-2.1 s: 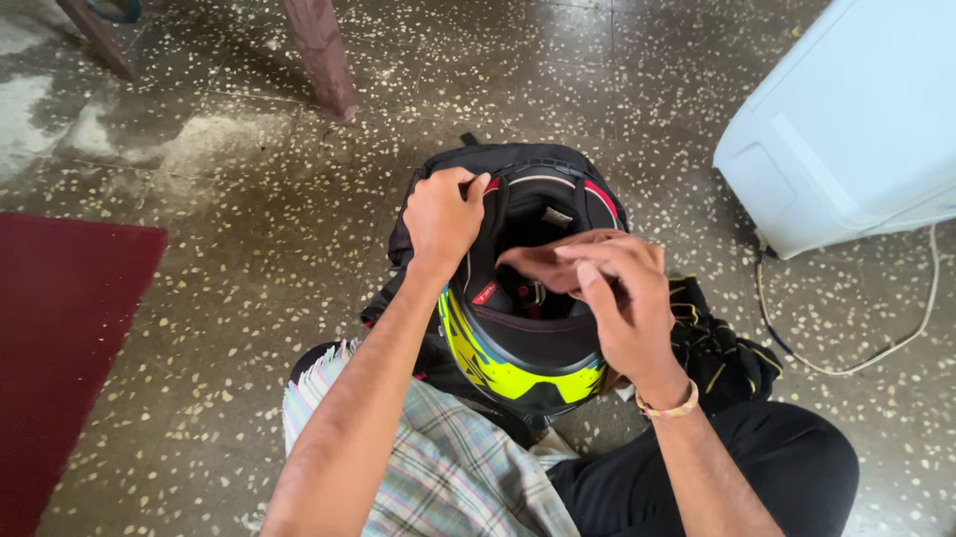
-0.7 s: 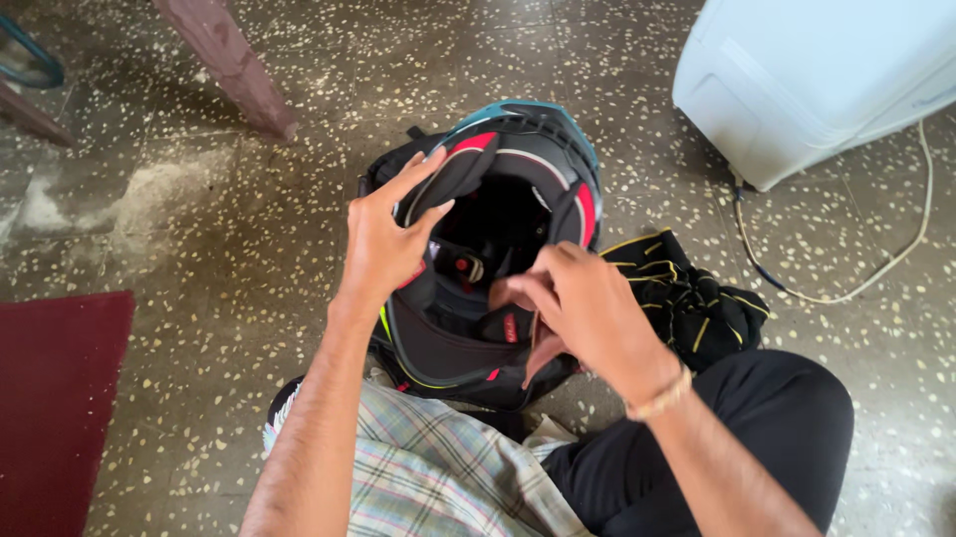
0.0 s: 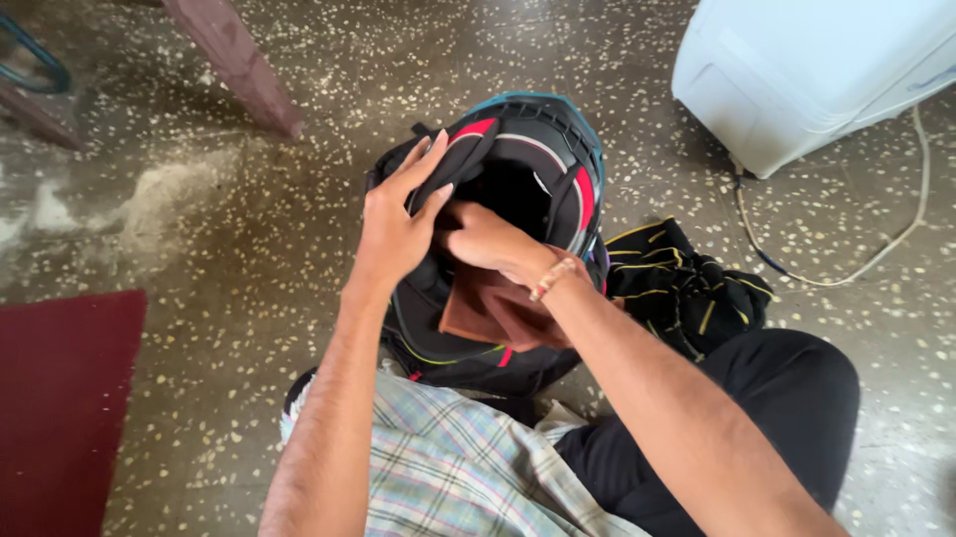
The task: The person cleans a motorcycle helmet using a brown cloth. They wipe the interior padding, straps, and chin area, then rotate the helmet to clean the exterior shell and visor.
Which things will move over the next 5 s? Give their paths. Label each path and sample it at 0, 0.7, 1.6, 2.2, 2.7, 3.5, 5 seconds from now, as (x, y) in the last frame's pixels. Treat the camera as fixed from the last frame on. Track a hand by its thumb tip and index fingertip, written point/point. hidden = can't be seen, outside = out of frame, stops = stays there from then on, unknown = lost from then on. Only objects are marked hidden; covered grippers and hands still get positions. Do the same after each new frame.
teal and neon yellow motorcycle helmet: (493, 231) (491, 235) (500, 240) (495, 241) (513, 244) (509, 241) (492, 219)
brown cloth: (496, 310) (499, 327) (535, 338) (542, 234) (604, 266) (555, 354) (501, 372)
left hand: (444, 192)/(441, 135) (448, 196)/(445, 138) (468, 204)/(457, 142) (488, 210)/(482, 143) (503, 226)/(519, 145) (473, 213)/(459, 148) (397, 177)/(408, 192)
right hand: (439, 240)/(429, 226) (484, 233)/(479, 225) (493, 280)/(463, 284) (524, 273)/(509, 239) (559, 302)/(550, 275) (520, 256)/(516, 242) (494, 355)/(511, 272)

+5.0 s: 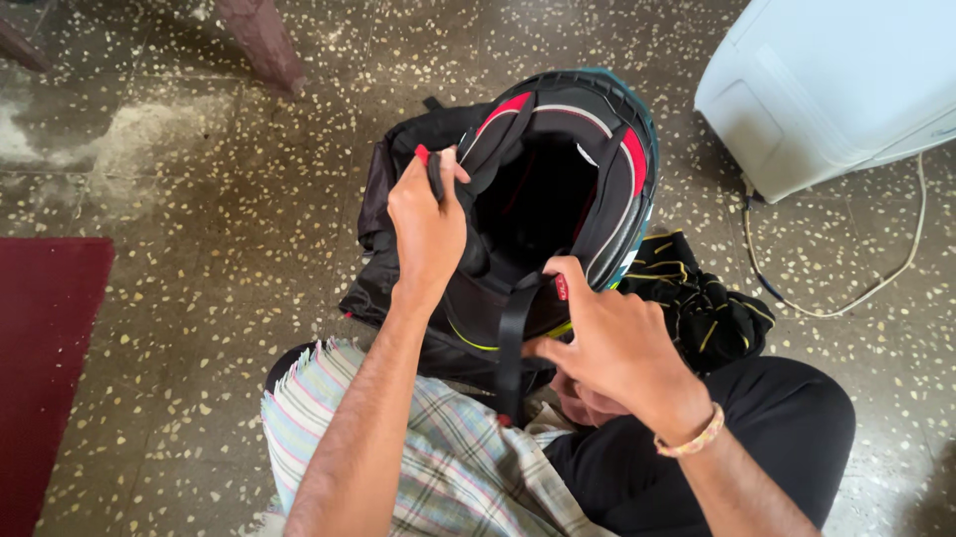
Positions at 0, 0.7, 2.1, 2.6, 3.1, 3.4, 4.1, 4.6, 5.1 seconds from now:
teal and neon yellow motorcycle helmet: (545, 209) (511, 200) (495, 203) (487, 199) stops
left hand: (449, 151)/(456, 169) (415, 139)/(422, 171) (409, 154)/(435, 180) (405, 150)/(430, 178) (394, 149)/(419, 173) (397, 149)/(420, 174) (407, 152)/(424, 173) stops
right hand: (531, 350)/(555, 266) (501, 315)/(525, 267) (643, 162)/(627, 149) (493, 227)/(493, 208) (652, 189)/(626, 206) (655, 197)/(652, 185) (619, 164)/(621, 151) (614, 173)/(607, 148) (596, 158)/(593, 135)

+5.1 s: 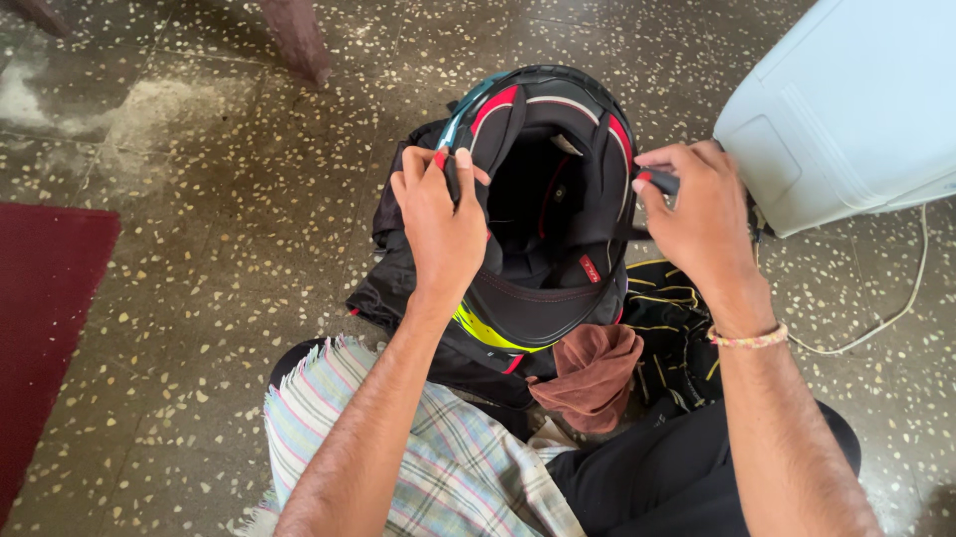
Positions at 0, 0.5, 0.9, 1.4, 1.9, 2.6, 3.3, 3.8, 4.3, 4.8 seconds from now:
teal and neon yellow motorcycle helmet: (538, 206) (533, 219) (535, 222) (545, 227) (535, 232) (556, 226) (548, 219) (552, 224) (535, 222) (571, 192)
brown cloth: (592, 376) (592, 376) (592, 376) (592, 376) (592, 376) (592, 376) (629, 436) (593, 159) (586, 177) (583, 212)
left hand: (466, 157)/(477, 179) (464, 164)/(470, 189) (466, 164)/(474, 190) (483, 159)/(487, 189) (477, 168)/(479, 194) (482, 161)/(489, 188) (467, 149)/(476, 184) (486, 157)/(487, 180) (466, 163)/(473, 179) (505, 197)/(498, 186)
right hand: (647, 181)/(646, 159) (514, 232)/(510, 226) (497, 167)/(488, 170) (553, 228)/(524, 235) (525, 210)/(516, 214) (510, 221)/(508, 226) (649, 391)/(627, 363) (540, 179)/(535, 121) (552, 210)/(535, 152) (554, 211)/(566, 179)

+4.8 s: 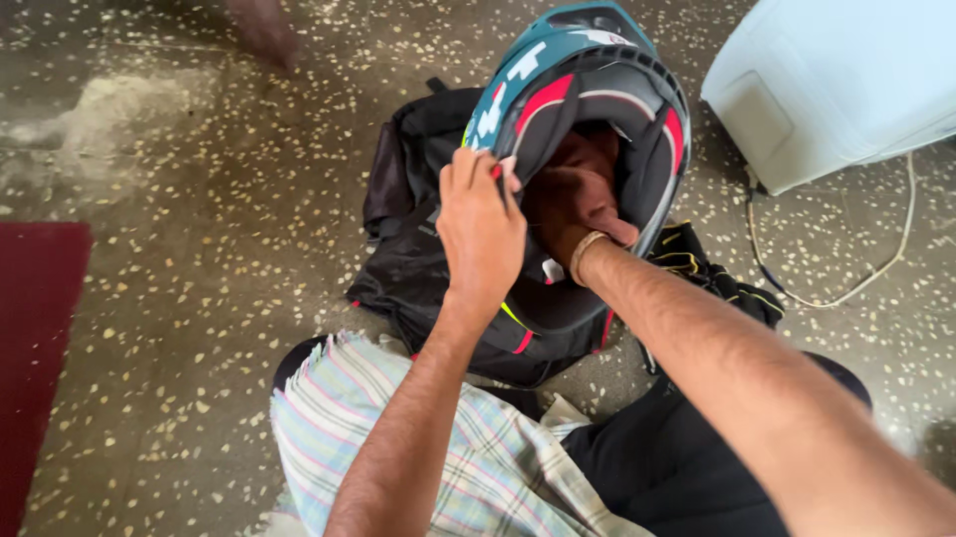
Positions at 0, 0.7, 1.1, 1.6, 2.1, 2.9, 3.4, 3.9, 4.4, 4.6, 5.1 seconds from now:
teal and neon yellow motorcycle helmet: (577, 167) (573, 173) (606, 163) (591, 179) (579, 157) (789, 93) (580, 136) (543, 163) (544, 152) (552, 156) (552, 170)
brown cloth: (580, 186) (566, 221) (585, 234) (561, 261) (578, 288) (730, 382) (624, 322) (638, 313) (550, 326) (547, 341) (559, 325)
left hand: (508, 177)/(499, 166) (530, 156)/(492, 75) (541, 182)/(535, 98) (531, 192)/(504, 115) (506, 187)/(482, 119) (553, 216)/(480, 98) (504, 162)/(487, 76) (488, 177)/(463, 103) (496, 196)/(477, 110) (505, 202)/(490, 114) (494, 189)/(476, 108)
right hand: (550, 187)/(560, 154) (508, 203)/(500, 204) (553, 175)/(572, 155) (563, 213)/(575, 196) (599, 314)/(614, 311) (637, 292)/(630, 281) (642, 295)/(632, 276) (650, 294)/(661, 257) (504, 240)/(498, 205) (504, 264)/(500, 244) (520, 248)/(513, 209)

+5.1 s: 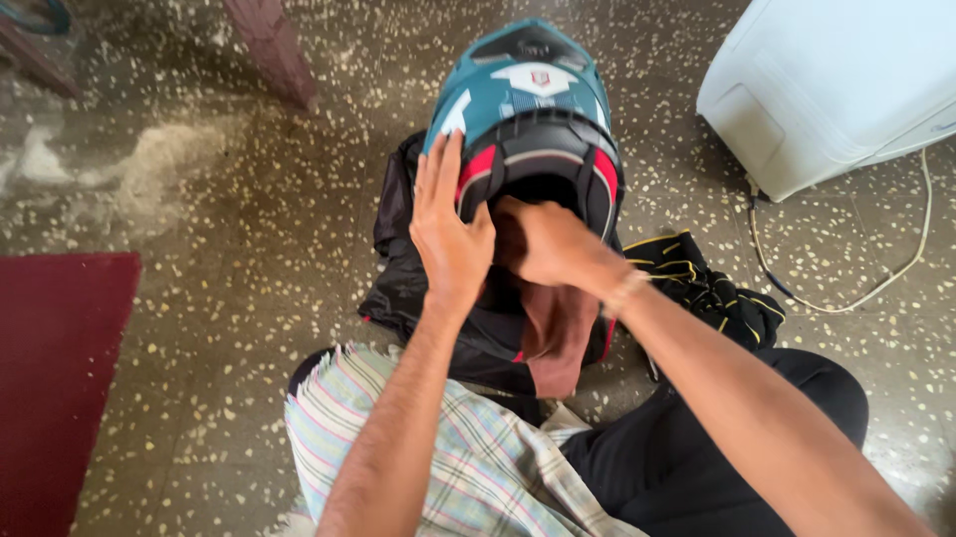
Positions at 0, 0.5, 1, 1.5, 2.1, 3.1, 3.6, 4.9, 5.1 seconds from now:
teal and neon yellow motorcycle helmet: (526, 179) (521, 177) (525, 170) (524, 179) (520, 178) (508, 166) (510, 159) (525, 147) (518, 146)
brown cloth: (553, 325) (624, 389) (588, 305) (557, 320) (546, 320) (605, 482) (568, 284) (593, 247) (633, 129)
left hand: (477, 200)/(451, 129) (470, 201)/(441, 128) (462, 194)/(441, 129) (486, 222)/(458, 149) (480, 221)/(453, 153) (458, 145)/(414, 97) (457, 149)/(413, 100) (489, 133)/(459, 72) (494, 135)/(467, 65)
right hand: (511, 254)/(502, 219) (670, 396)/(642, 387) (565, 241)/(570, 218) (506, 241)/(511, 246) (496, 264)/(502, 270) (624, 464)/(607, 463) (617, 363)/(602, 351) (654, 214)/(642, 203) (695, 73)/(708, 45)

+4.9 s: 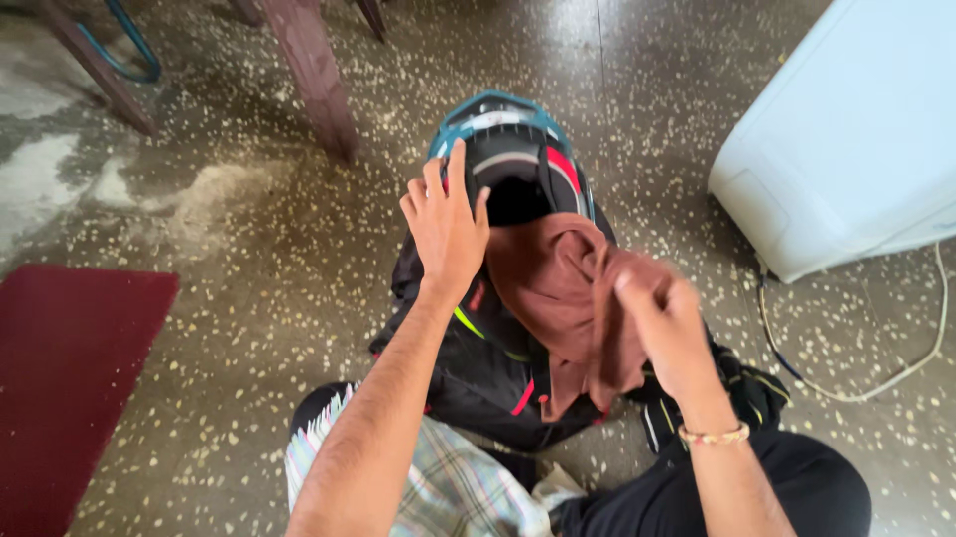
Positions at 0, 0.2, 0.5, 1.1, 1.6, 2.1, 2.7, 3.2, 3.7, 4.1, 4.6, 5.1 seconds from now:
teal and neon yellow motorcycle helmet: (512, 209) (506, 208) (498, 209) (498, 222) (500, 234) (504, 230) (499, 230) (505, 226) (503, 224) (519, 224) (516, 224) (529, 224)
brown cloth: (575, 306) (610, 199) (529, 251) (537, 437) stops
left hand: (482, 195)/(456, 141) (486, 196)/(463, 136) (470, 192)/(444, 136) (466, 203)/(440, 146) (490, 263)/(459, 195) (454, 269)/(411, 219) (461, 327)/(428, 286) (474, 338)/(426, 288) (415, 283)/(394, 240) (474, 197)/(459, 157) (491, 176)/(456, 175) (495, 176)/(480, 166)
right hand: (625, 279)/(617, 267) (657, 157)/(669, 134) (509, 262)/(515, 254) (551, 344)/(550, 329) (490, 323)/(502, 313) (466, 329)/(471, 302) (454, 319)/(460, 304) (452, 301)/(478, 287) (449, 227)/(466, 210) (479, 228)/(490, 239) (505, 195)/(497, 202) (511, 179)/(511, 179)

